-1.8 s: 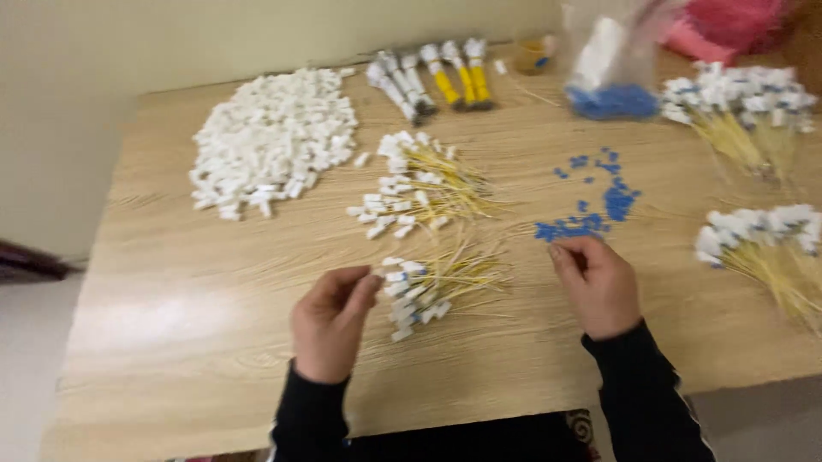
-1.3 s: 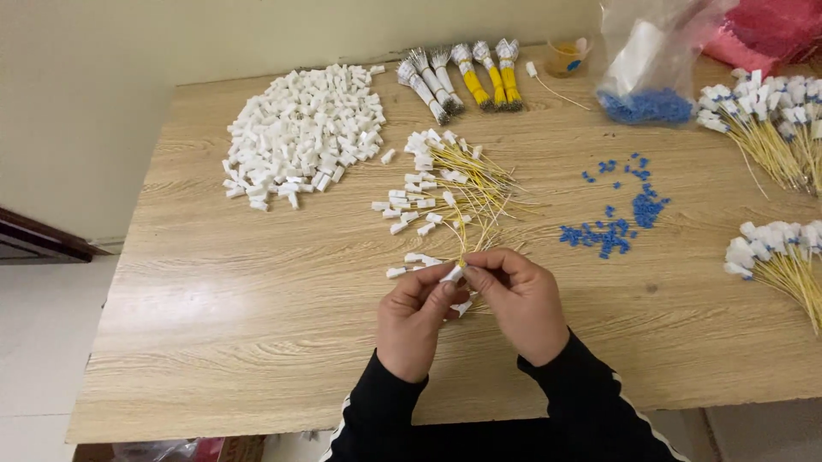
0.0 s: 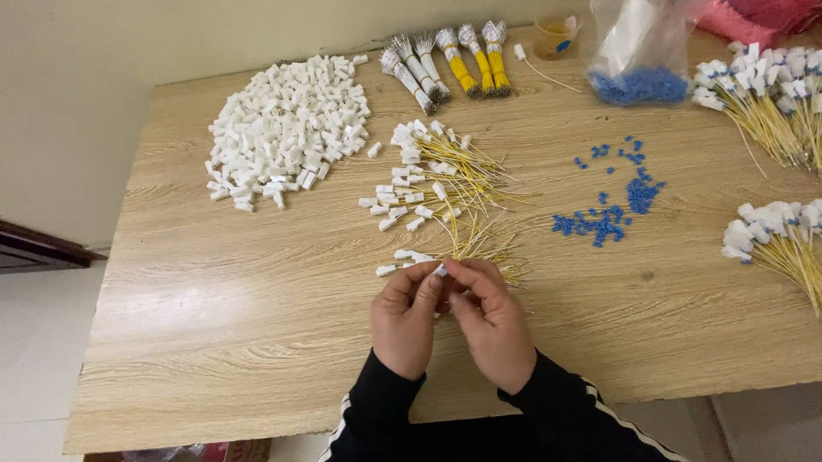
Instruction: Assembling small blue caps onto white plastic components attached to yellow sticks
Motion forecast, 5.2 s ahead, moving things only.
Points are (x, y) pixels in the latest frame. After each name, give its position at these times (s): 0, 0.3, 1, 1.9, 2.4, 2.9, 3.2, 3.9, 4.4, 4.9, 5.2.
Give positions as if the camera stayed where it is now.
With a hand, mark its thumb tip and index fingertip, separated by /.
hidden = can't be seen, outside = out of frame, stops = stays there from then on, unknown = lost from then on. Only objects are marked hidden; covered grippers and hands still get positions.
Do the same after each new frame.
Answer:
white connector with yellow wires: (441, 271) (387, 265) hidden hidden hidden hidden hidden hidden hidden hidden hidden
white connector with yellow wires: (415, 223) (415, 223) hidden (396, 226) (411, 267) (426, 273) (430, 276) (442, 282) (437, 279) hidden hidden
left hand: (437, 279)/(441, 269) (412, 258)/(409, 249) (417, 217)/(419, 204) (408, 235)/(402, 219) (418, 278)/(410, 252) (426, 283)/(425, 267) (430, 287)/(428, 269) (442, 295)/(439, 278) (435, 290)/(431, 276) (411, 233)/(416, 214) (439, 202)/(449, 186)
right hand: (452, 295)/(445, 263) (540, 257)/(538, 239) (579, 239)/(581, 227) (581, 243)/(591, 241) (486, 284)/(479, 276) (462, 281)/(454, 281) (456, 279)/(461, 271) (458, 284)/(454, 271) (445, 296)/(441, 275) (584, 252)/(589, 238) (569, 247)/(580, 238)

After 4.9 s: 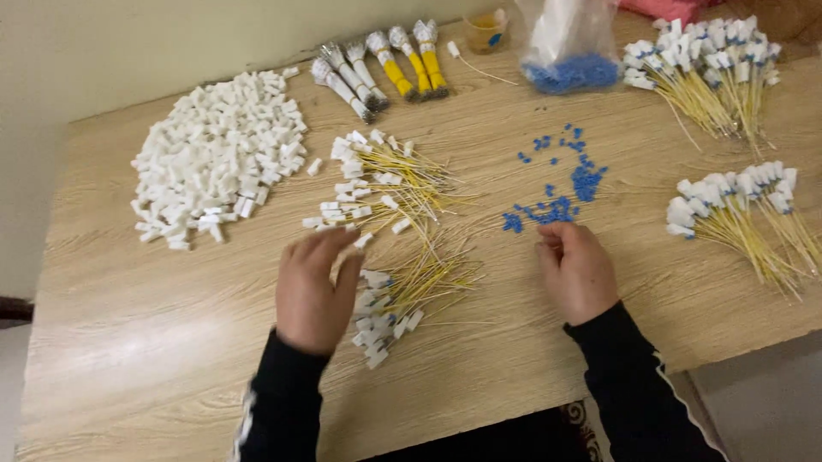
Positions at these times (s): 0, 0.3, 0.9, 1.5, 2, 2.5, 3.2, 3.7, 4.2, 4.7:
white connector with yellow wires: hidden hidden hidden (350, 291) (351, 290) (393, 305) (405, 311) (391, 310) hidden hidden
small blue cap: hidden hidden hidden hidden hidden (414, 297) (406, 303) (392, 303) hidden hidden
left hand: (358, 254)/(359, 233) (390, 213)/(398, 195) (379, 217)/(381, 205) (345, 311)/(338, 290) (351, 303)/(346, 278) (398, 322)/(390, 298) (407, 325)/(402, 313) (393, 321)/(391, 310) (387, 262)/(381, 246) (401, 235)/(395, 228)
right hand: (541, 246)/(544, 231) (525, 243)/(535, 231) (522, 244)/(528, 232) (504, 242)/(514, 233) (511, 258)/(498, 246) (421, 304)/(415, 290) (415, 310)/(407, 303) (405, 331)/(394, 306) (555, 253)/(556, 239) (507, 235)/(505, 225)

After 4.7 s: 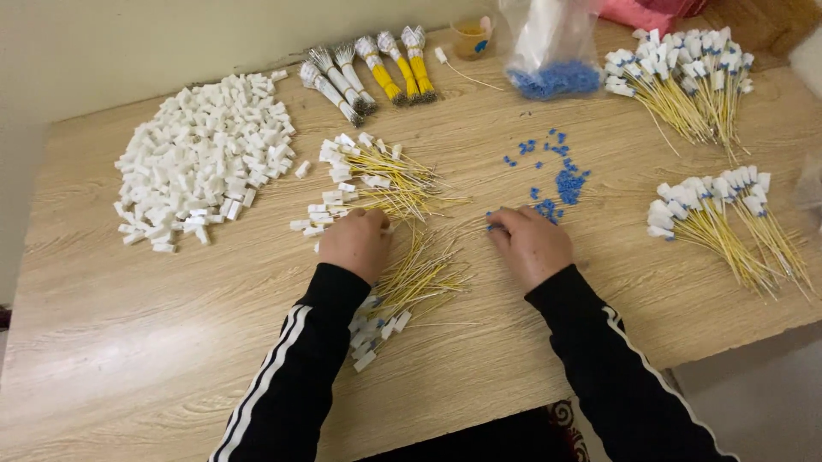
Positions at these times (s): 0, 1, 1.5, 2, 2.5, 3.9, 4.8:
white connector with yellow wires: hidden (355, 291) (381, 301) (383, 293) (375, 291) hidden hidden
left hand: (389, 236)/(383, 229) (356, 300)/(355, 277) (384, 312)/(378, 293) (382, 310)/(380, 294) (372, 306)/(370, 293) (300, 200)/(302, 186) (363, 314)/(349, 288)
right hand: (494, 236)/(493, 226) (382, 289)/(395, 281) (389, 286)/(397, 282) (394, 289)/(388, 287) (391, 296)/(375, 285) (500, 232)/(504, 219) (493, 232)/(494, 230)

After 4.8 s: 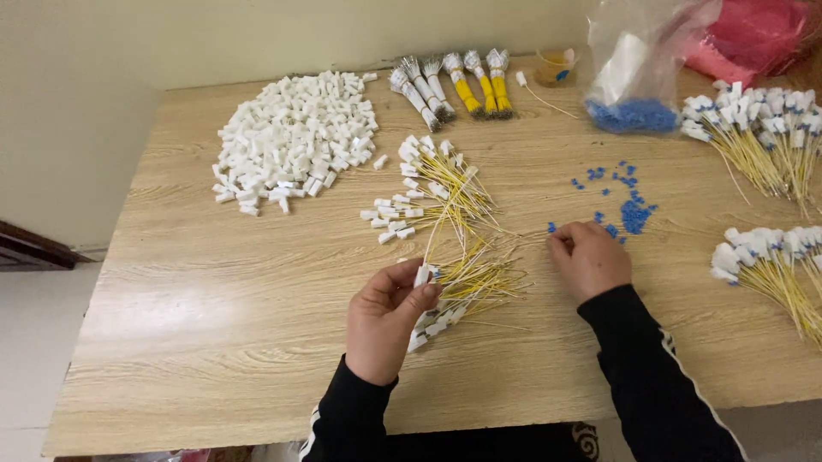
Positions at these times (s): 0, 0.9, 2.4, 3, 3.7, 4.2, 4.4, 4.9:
white connector with yellow wires: (421, 276) (457, 288) (424, 265) hidden hidden hidden hidden hidden
white connector with yellow wires: hidden hidden hidden hidden hidden (432, 267) (447, 277) (449, 280)
left hand: (433, 291)/(422, 266) (462, 304)/(454, 279) (414, 278)/(418, 270) (410, 240)/(403, 225) (413, 231)/(408, 226) (435, 272)/(432, 259) (444, 284)/(443, 272) (447, 289)/(446, 276)
right hand: (555, 243)/(556, 242) (472, 284)/(471, 273) (563, 241)/(570, 238) (559, 244)/(574, 241) (555, 256)/(565, 256) (475, 276)/(474, 265) (458, 272)/(460, 266) (484, 269)/(472, 269)

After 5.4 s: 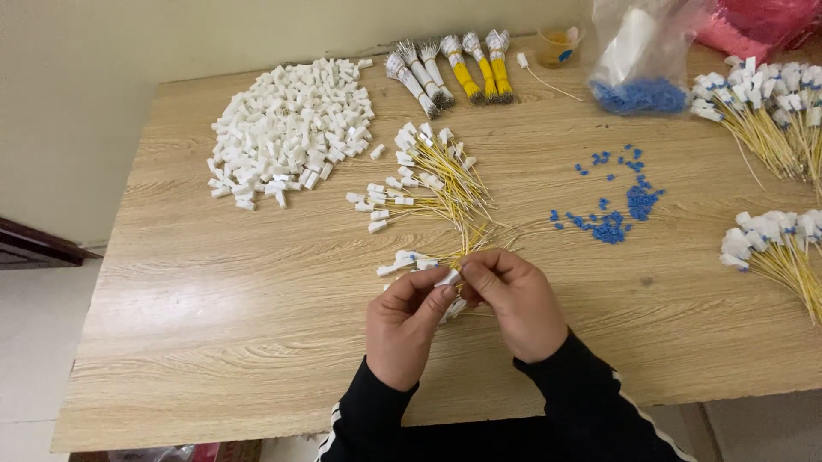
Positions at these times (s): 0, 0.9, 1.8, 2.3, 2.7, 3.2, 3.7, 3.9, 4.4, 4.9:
white connector with yellow wires: (378, 226) (378, 226) (400, 245) (413, 256) (444, 276) (447, 273) (454, 275) (449, 272) (447, 270) (415, 256)
left hand: (450, 292)/(446, 275) (443, 283)/(444, 272) (379, 236)/(367, 225) (409, 263)/(403, 255) (450, 292)/(442, 271) (439, 287)/(436, 271) (454, 292)/(448, 279) (444, 286)/(441, 272) (442, 281)/(438, 273) (406, 259)/(409, 250)
right hand: (467, 268)/(463, 269) (458, 293)/(450, 268) (550, 229)/(558, 228) (458, 268)/(456, 260) (459, 272)/(458, 260) (461, 280)/(452, 262) (464, 271)/(458, 258) (463, 278)/(454, 259) (459, 285)/(449, 263) (553, 225)/(559, 221)

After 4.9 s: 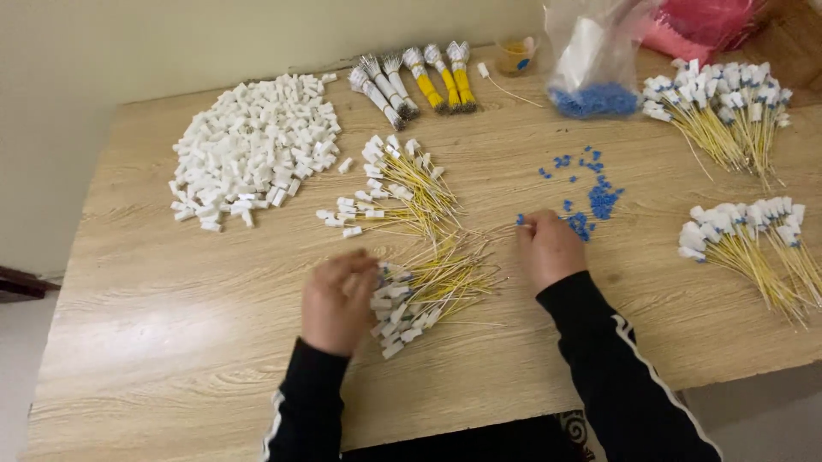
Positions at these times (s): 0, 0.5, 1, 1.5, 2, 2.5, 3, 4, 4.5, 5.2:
white connector with yellow wires: (352, 231) (354, 233) (385, 253) (407, 268) (414, 268) (418, 271) (420, 271) (423, 270) (417, 270) (416, 270)
small blue cap: hidden hidden hidden (452, 273) (440, 268) hidden hidden (431, 265) (424, 270) (422, 267)
left hand: (378, 272)/(380, 262) (354, 239)/(348, 229) (382, 259)/(383, 249) (412, 273)/(408, 259) (416, 277)/(410, 265) (426, 282)/(419, 269) (424, 283)/(418, 271) (416, 280)/(415, 267) stops
right hand: (523, 228)/(529, 223) (511, 227)/(518, 226) (452, 268)/(454, 256) (457, 276)/(451, 265) (438, 273)/(437, 261) (427, 265)/(426, 254) (433, 267)/(430, 255) (431, 275)/(430, 259) (430, 283)/(421, 259) (428, 274)/(423, 258)

